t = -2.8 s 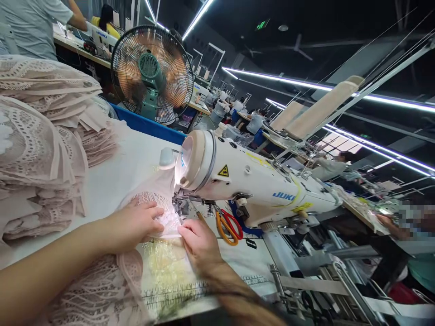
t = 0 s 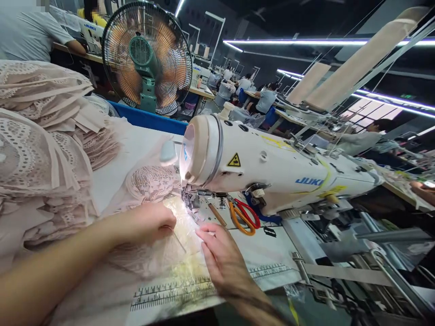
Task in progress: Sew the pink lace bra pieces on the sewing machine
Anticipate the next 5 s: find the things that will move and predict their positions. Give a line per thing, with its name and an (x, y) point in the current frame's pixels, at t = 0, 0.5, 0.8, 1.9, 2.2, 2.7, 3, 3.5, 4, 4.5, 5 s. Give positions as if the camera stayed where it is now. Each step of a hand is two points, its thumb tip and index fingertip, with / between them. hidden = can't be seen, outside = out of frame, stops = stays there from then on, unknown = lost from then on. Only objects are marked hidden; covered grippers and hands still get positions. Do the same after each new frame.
pink lace bra piece: (144, 237) (153, 239) (159, 241) (162, 233) (163, 233) (162, 231) (164, 225) (164, 224) (167, 222) (169, 216) (168, 208)
right hand: (206, 245)/(195, 229) (180, 247)/(169, 242) (184, 251)/(175, 230) (185, 238)/(182, 216) (185, 236)/(182, 213) (185, 232)/(181, 208) (184, 233)/(180, 216) (183, 233)/(182, 217) (184, 231)/(184, 227) (187, 230)/(183, 220) (190, 232)/(182, 215)

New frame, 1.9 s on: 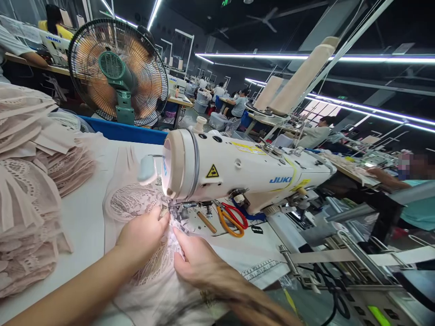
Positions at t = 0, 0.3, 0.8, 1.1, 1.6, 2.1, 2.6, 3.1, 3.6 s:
pink lace bra piece: (151, 255) (152, 255) (151, 253) (153, 246) (152, 245) (156, 242) (157, 235) (156, 225) (143, 212)
left hand: (151, 227)/(160, 223) (152, 225)/(158, 229) (151, 219)/(161, 216) (165, 264)/(167, 227) (160, 277)/(166, 231) (154, 260)/(163, 222) (154, 244)/(159, 214) (154, 235)/(157, 204) (149, 248)/(157, 244)
right hand: (177, 256)/(171, 231) (176, 254)/(172, 228) (175, 249)/(170, 223) (175, 250)/(170, 232) (174, 251)/(172, 233) (174, 248)/(174, 244) (177, 246)/(173, 236) (182, 247)/(172, 231) unknown

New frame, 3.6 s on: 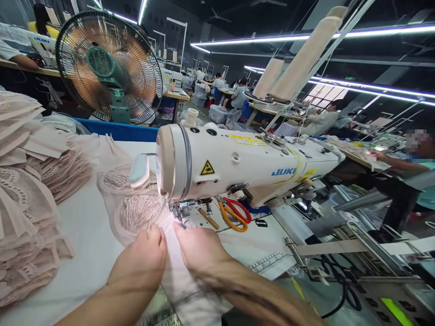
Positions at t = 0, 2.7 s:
pink lace bra piece: (143, 213) (149, 191)
left hand: (150, 249)/(159, 243) (166, 247)/(171, 233)

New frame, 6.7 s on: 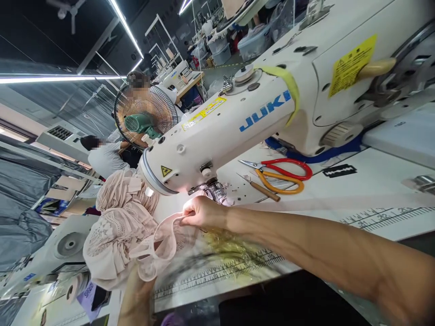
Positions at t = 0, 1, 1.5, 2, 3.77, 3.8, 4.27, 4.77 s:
pink lace bra piece: (162, 244) (165, 244) (168, 244) (150, 255) (163, 249) (164, 251) (173, 242) (161, 185)
left hand: (150, 246)/(151, 232) (160, 254)/(156, 236) (156, 265)/(145, 245) (131, 232)/(133, 225) (152, 233)/(150, 231) (153, 234)/(151, 232) (163, 235)/(164, 227) (182, 195)/(180, 193)
right hand: (180, 225)/(191, 223) (178, 230)/(174, 226) (180, 228)/(176, 228) (178, 231)/(176, 232) (177, 234)/(185, 228) (177, 234)/(185, 228) (188, 219)/(189, 214) (196, 236)/(185, 237)

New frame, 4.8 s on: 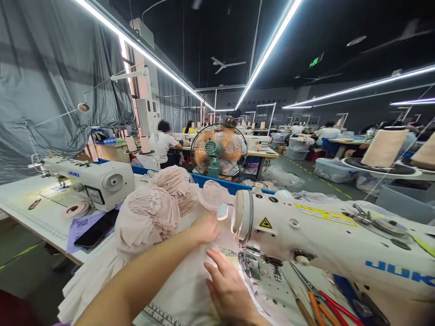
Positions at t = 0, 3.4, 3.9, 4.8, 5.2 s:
pink lace bra piece: (216, 206) (233, 225) stops
left hand: (222, 229)/(220, 226) outside outside outside outside
right hand: (214, 278)/(202, 267) outside outside outside outside

